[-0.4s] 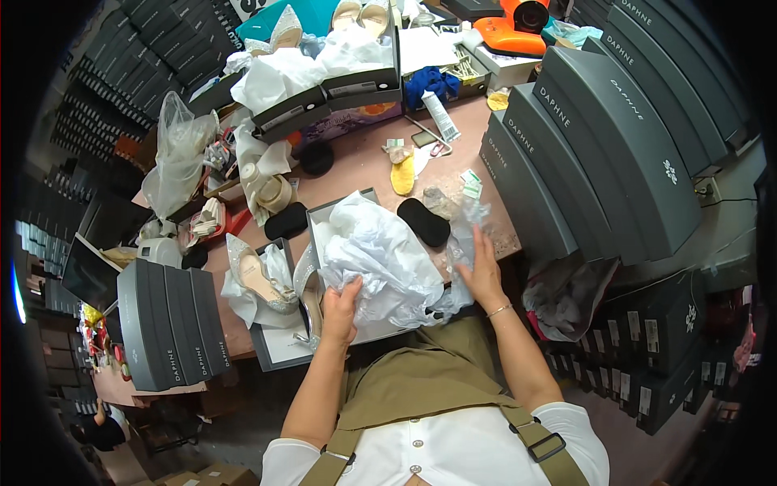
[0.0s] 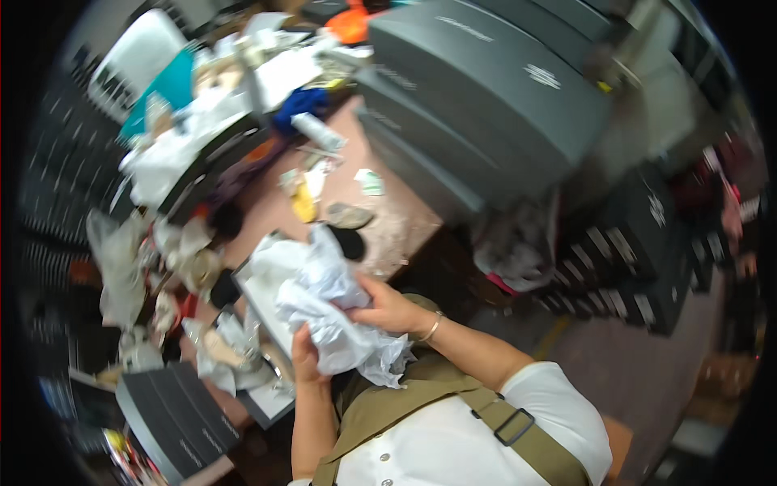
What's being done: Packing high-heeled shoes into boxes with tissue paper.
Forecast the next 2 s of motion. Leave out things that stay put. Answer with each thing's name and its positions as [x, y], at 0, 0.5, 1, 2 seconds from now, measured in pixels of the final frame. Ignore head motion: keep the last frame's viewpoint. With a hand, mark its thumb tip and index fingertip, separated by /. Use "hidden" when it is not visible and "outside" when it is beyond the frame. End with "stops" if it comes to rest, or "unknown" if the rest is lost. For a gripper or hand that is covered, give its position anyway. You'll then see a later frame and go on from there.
large white tissue paper: [325, 318] [402, 320] [481, 278] [475, 259]
small crumpled translucent wrapping paper: [384, 355] [511, 260] hidden hidden
left hand: [314, 323]/[322, 302] [398, 316]/[396, 308] [482, 262]/[476, 262] [472, 248]/[469, 256]
right hand: [355, 317]/[342, 277] [521, 250]/[528, 236] [494, 261]/[504, 242] [470, 252]/[469, 239]

